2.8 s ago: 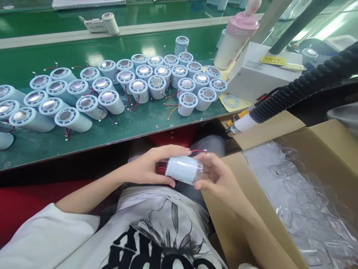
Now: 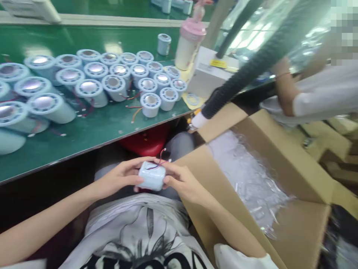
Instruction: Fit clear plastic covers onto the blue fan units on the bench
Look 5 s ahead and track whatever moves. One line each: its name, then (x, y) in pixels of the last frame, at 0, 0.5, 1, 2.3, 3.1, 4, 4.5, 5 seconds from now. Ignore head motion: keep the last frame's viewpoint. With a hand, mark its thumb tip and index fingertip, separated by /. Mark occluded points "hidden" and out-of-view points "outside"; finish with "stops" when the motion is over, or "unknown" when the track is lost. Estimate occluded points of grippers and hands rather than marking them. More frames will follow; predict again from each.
blue fan unit: (151, 176) (157, 107) (162, 48) stops
clear plastic cover: (153, 177) (158, 107) (162, 49) stops
blue fan unit: (150, 105) (150, 105) (144, 104) (145, 169) (148, 165) (153, 172) (181, 143) (181, 139)
clear plastic cover: hidden hidden (243, 150) (169, 165) (161, 168) (158, 173) (186, 148) (187, 143)
right hand: (165, 177)/(157, 162) (205, 156)/(208, 161) (256, 142)/(240, 148) (164, 168)/(160, 157) (159, 167)/(160, 172) (165, 185)/(163, 165) (181, 157)/(191, 147) (180, 153)/(190, 141)

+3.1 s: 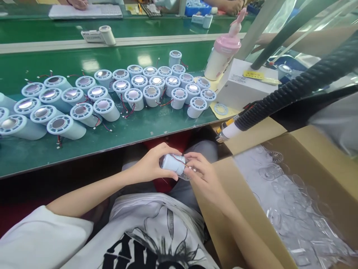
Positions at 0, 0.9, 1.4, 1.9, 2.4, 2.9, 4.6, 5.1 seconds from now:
blue fan unit: (173, 164) (179, 171) (204, 149) (204, 145) (191, 175) (187, 180) (9, 172) outside
clear plastic cover: (186, 169) (184, 173) (208, 155) (208, 150) (195, 177) (192, 182) (13, 173) (0, 157)
blue fan unit: (66, 128) (66, 128) (66, 128) (66, 128) (66, 128) (66, 128) (66, 128) (31, 138)
left hand: (181, 179)/(182, 156) (177, 188)/(187, 156) (211, 150)/(211, 138) (208, 147)/(209, 134) (187, 195)/(206, 161) (177, 199)/(199, 164) (6, 173)/outside (71, 132)/(48, 133)
right hand: (184, 168)/(184, 173) (189, 186)/(189, 167) (205, 162)/(216, 154) (205, 158)/(216, 148) (202, 195)/(208, 171) (199, 195)/(201, 172) unknown

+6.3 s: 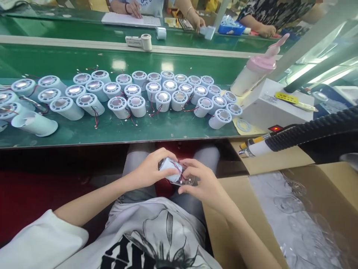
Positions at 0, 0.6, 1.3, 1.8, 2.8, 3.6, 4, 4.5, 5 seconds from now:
blue fan unit: (171, 170) (184, 170) (199, 168) (203, 174) (206, 168) (221, 159) (224, 162) (227, 159) (223, 169)
clear plastic cover: (185, 176) (189, 171) (204, 171) (208, 176) (212, 172) (226, 162) (230, 165) (233, 162) (230, 172)
left hand: (178, 174)/(179, 166) (183, 184)/(190, 160) (193, 181)/(207, 156) (195, 188)/(214, 162) (201, 180)/(217, 151) (223, 162)/(230, 148) (216, 170)/(234, 152) (226, 161)/(235, 149) (214, 179)/(234, 158)
right hand: (180, 183)/(182, 182) (197, 174)/(196, 173) (206, 182)/(211, 169) (216, 180)/(215, 170) (223, 163)/(211, 169) (233, 158)/(219, 158) (244, 167)/(232, 163) (236, 168)/(238, 161) (232, 183)/(237, 170)

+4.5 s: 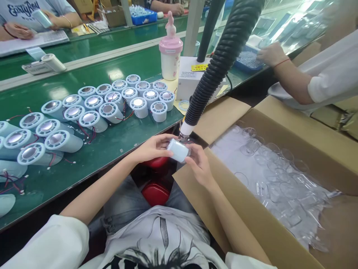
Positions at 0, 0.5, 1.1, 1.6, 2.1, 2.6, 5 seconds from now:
blue fan unit: (178, 150) (173, 165) (167, 189) (163, 188) (165, 188) (160, 188) (65, 89)
clear plastic cover: (181, 152) (176, 166) (171, 189) (167, 189) (168, 189) (163, 189) (66, 91)
blue fan unit: (39, 155) (39, 155) (39, 155) (39, 155) (39, 155) (39, 155) (32, 188)
left hand: (174, 155)/(179, 139) (165, 182)/(173, 152) (155, 210)/(170, 179) (155, 211)/(163, 170) (151, 214)/(161, 172) (152, 207)/(161, 170) (28, 185)/(43, 175)
right hand: (185, 157)/(186, 148) (182, 175)/(182, 160) (176, 170)/(175, 181) (177, 192)/(168, 183) (170, 201)/(166, 172) (165, 204)/(162, 174) (151, 208)/(136, 192)

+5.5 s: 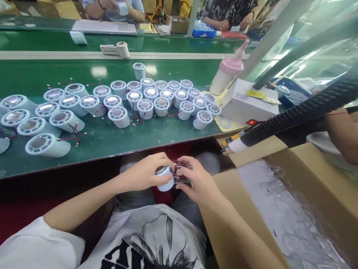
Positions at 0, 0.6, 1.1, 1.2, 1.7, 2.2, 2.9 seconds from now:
blue fan unit: (164, 178) (168, 172) (176, 175) (177, 173) (176, 178) (176, 182) (177, 183)
clear plastic cover: (182, 173) (180, 177) (181, 177) (181, 174) (181, 180) (181, 183) (181, 184)
left hand: (170, 176)/(175, 173) (174, 177)/(177, 163) (176, 190)/(182, 163) (176, 187)/(180, 162) (171, 196)/(183, 164) (167, 201)/(183, 167) (167, 201)/(184, 169)
right hand: (179, 182)/(176, 176) (176, 181)/(179, 183) (189, 172)/(189, 179) (185, 183)/(184, 174) (185, 193)/(186, 172) (189, 185)/(187, 172) (190, 167)/(182, 180)

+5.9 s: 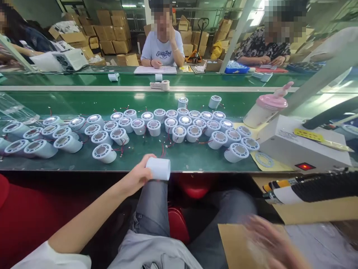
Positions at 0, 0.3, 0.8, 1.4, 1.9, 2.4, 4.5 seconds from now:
blue fan unit: (158, 169) (183, 209) (198, 203) (205, 205) (207, 212) (206, 213) hidden
clear plastic cover: (261, 241) (203, 195) (205, 207) (208, 209) (210, 216) (209, 217) hidden
left hand: (155, 170)/(157, 159) (192, 194)/(192, 200) (197, 223)/(206, 192) (199, 223)/(210, 191) (197, 232)/(213, 197) (195, 233)/(214, 199) unknown
right hand: (236, 237)/(230, 212) (202, 207)/(194, 191) (214, 203)/(213, 215) (211, 226)/(212, 204) (219, 225)/(217, 206) (220, 207)/(212, 208) unknown

